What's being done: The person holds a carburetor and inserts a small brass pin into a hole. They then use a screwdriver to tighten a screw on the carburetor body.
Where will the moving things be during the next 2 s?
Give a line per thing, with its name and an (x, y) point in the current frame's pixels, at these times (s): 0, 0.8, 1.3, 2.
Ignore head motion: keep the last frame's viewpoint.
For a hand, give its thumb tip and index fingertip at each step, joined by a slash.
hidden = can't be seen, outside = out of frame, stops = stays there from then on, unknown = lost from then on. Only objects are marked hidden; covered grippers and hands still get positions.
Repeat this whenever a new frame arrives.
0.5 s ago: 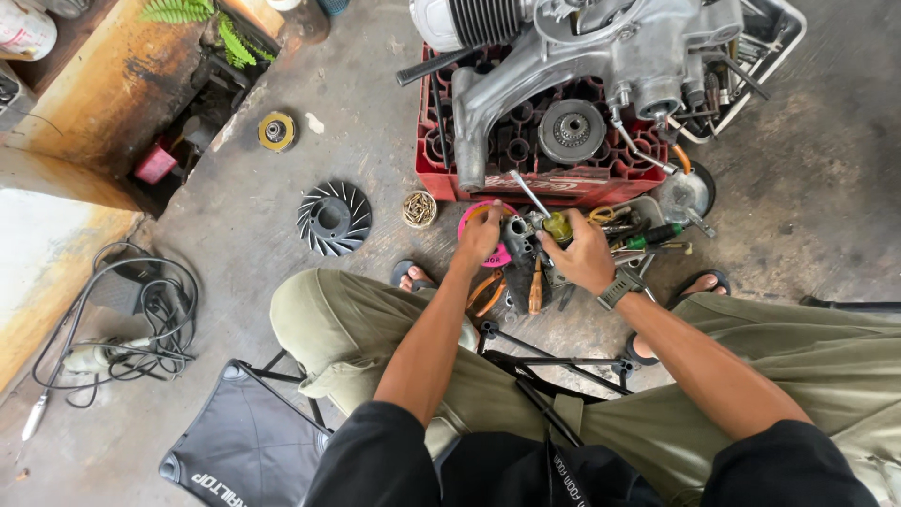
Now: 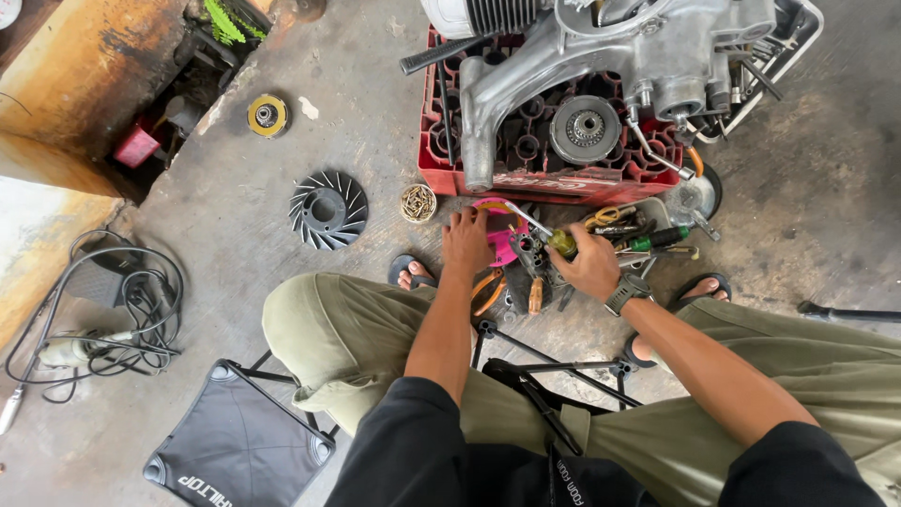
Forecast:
yellow and black screwdriver: (550, 235) (504, 228) (499, 233) (585, 194)
gray metal carburetor: (531, 251) (487, 237) (482, 241) (496, 246)
small flat piece of sandpaper: hidden (444, 212) (448, 211) (359, 176)
left hand: (492, 251)/(486, 214) (456, 224)/(444, 230) (462, 219)/(445, 228) (384, 172)/(392, 180)
right hand: (551, 246)/(561, 236) (502, 238)/(513, 228) (497, 243)/(510, 228) (598, 221)/(599, 194)

